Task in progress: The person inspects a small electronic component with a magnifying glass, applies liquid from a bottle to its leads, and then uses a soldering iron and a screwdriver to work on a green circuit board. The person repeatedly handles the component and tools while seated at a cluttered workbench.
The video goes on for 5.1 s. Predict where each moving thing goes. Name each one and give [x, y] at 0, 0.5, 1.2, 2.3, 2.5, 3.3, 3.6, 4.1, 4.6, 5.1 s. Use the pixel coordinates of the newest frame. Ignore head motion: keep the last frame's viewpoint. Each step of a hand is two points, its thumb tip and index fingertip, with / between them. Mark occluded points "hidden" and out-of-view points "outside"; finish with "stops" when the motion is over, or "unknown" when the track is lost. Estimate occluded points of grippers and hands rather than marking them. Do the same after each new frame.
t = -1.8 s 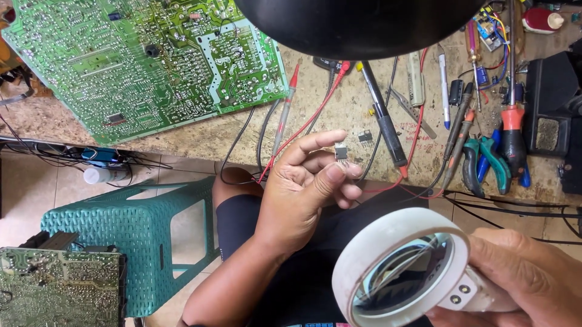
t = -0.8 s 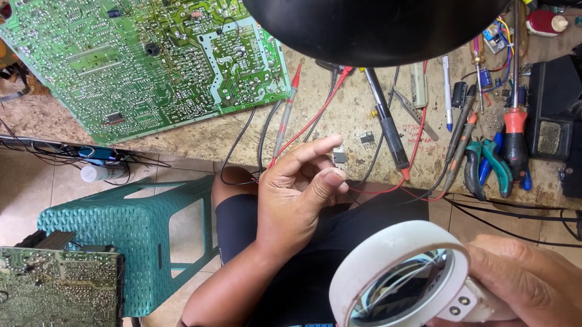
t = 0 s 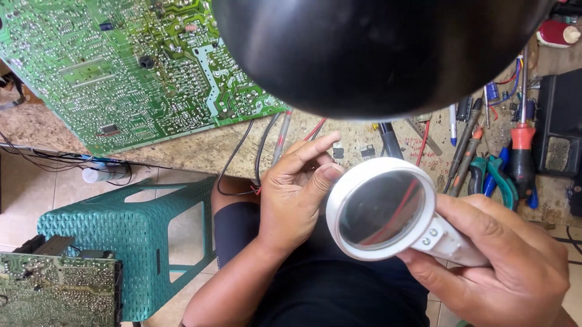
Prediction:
white handheld magnifying glass: [400, 218] [409, 242] [421, 275] [423, 272] [422, 274] [482, 144] [444, 118] [437, 128] stops
small black three-legged transistor: [338, 153] [348, 149] [361, 145] [350, 143] [352, 142] [320, 133] [329, 133] [344, 156] [326, 161] [326, 161]
red and white folding loupe: [557, 35] [557, 35] [557, 35] [557, 35] [557, 35] [557, 35] [557, 35] [546, 51] [528, 77] [372, 245]
left hand: [338, 168]/[334, 134] [346, 156]/[343, 138] [356, 163]/[349, 138] [345, 149]/[347, 140] [347, 149]/[345, 152] [316, 146]/[316, 131] [325, 146]/[322, 118] [345, 165]/[344, 143] [318, 174]/[317, 153] [370, 265]/[368, 223]
right hand: [399, 248]/[437, 197] [436, 281]/[462, 199] [464, 280]/[473, 224] [460, 277]/[482, 225] [453, 284]/[481, 227] [477, 177]/[505, 155] [440, 137]/[462, 122] [553, 33]/[556, 31] [534, 91]/[564, 49] [386, 256]/[379, 219]

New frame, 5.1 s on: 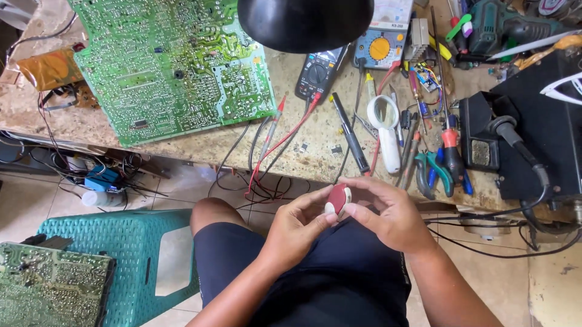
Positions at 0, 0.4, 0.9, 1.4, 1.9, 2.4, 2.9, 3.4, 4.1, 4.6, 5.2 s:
small black three-legged transistor: [303, 147] [303, 147] [303, 147] [303, 147] [303, 147] [307, 146] [323, 128] [315, 121] [309, 124] hidden hidden
red and white folding loupe: [337, 201] [334, 218] [333, 229] [327, 211] [354, 219] [332, 249] [348, 143] [356, 154] [343, 142] [316, 100] [327, 119]
left hand: [336, 216]/[335, 187] [337, 229]/[342, 217] [337, 236]/[339, 226] [323, 213]/[327, 203] [317, 180]/[311, 167] [302, 151]/[301, 148] [315, 137]/[314, 135] [314, 133]/[303, 134] [309, 135]/[305, 131] [297, 109]/[296, 108] [299, 112]/[292, 94]
right hand: [348, 207]/[342, 181] [347, 231]/[343, 209] [345, 231]/[344, 223] [326, 233]/[338, 216] [363, 202]/[356, 206] [328, 249]/[311, 228] [332, 155]/[347, 122] [334, 165]/[358, 129] [329, 150]/[342, 121] [280, 125]/[269, 100] [313, 134]/[328, 99]

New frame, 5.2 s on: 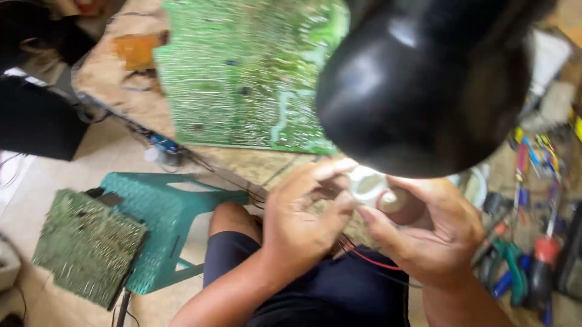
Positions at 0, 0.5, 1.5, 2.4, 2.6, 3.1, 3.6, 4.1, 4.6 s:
red and white folding loupe: [386, 196] [407, 198] [407, 212] [432, 215] [479, 211] [461, 251] [448, 251] [422, 247] [428, 255]
left hand: [353, 192]/[352, 165] [368, 179]/[354, 181] [361, 182]/[338, 190] [358, 186]/[332, 196] [351, 194]/[338, 199] [382, 219]/[361, 185] [390, 219]/[385, 202] [401, 217]/[392, 195] [405, 222]/[396, 202]
right hand: [363, 207]/[395, 176] [379, 194]/[409, 175] [381, 209]/[416, 192] [397, 203]/[437, 177] [442, 208]/[491, 189] [439, 248]/[470, 233] [426, 251]/[453, 233] [399, 250]/[429, 228] [402, 255]/[436, 235]

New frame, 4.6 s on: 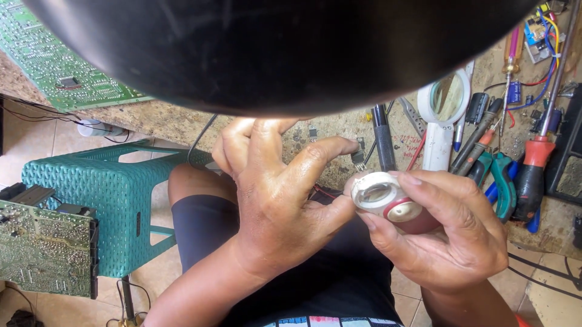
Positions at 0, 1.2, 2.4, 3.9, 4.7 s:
small black three-legged transistor: [357, 157] [355, 155] hidden [373, 166] [366, 158]
red and white folding loupe: [397, 206] [391, 196] [447, 179] [412, 211] [401, 202]
left hand: [364, 173]/[349, 148] [347, 171]/[345, 146] [346, 139]/[319, 130] [377, 183]/[361, 155] [371, 173]/[359, 153]
right hand: [367, 210]/[407, 180] [362, 203]/[400, 167] [419, 180]/[459, 155] [380, 217]/[421, 184] [375, 208]/[410, 177]

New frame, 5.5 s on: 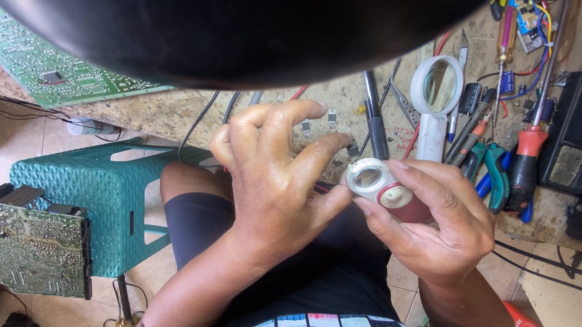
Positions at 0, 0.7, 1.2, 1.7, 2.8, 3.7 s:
small black three-legged transistor: [353, 150] [351, 135] [349, 127] [349, 127] [349, 127] hidden
red and white folding loupe: [389, 192] [426, 179] [442, 165] [451, 175] stops
left hand: [354, 162]/[342, 141] [346, 154]/[326, 113] [174, 215]/[157, 200] [133, 221]/[123, 195] [205, 214]/[185, 191] [144, 299]/[128, 271]
right hand: [363, 196]/[398, 167] [403, 182]/[432, 157] [420, 167]/[448, 138] [306, 136]/[311, 120] [278, 191]/[272, 160] [252, 183]/[245, 168]

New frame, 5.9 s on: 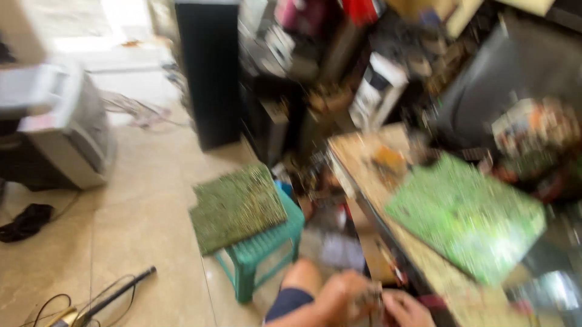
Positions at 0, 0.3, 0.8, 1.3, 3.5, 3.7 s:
large bright green circuit board: [466, 216] [466, 216] [458, 207] [459, 208] [468, 204] [479, 200]
left hand: [378, 293]/[384, 283] [404, 270]/[400, 256] [412, 173]/[402, 172] [407, 169]/[398, 169] [482, 218]/[490, 214] [497, 216]/[501, 214]

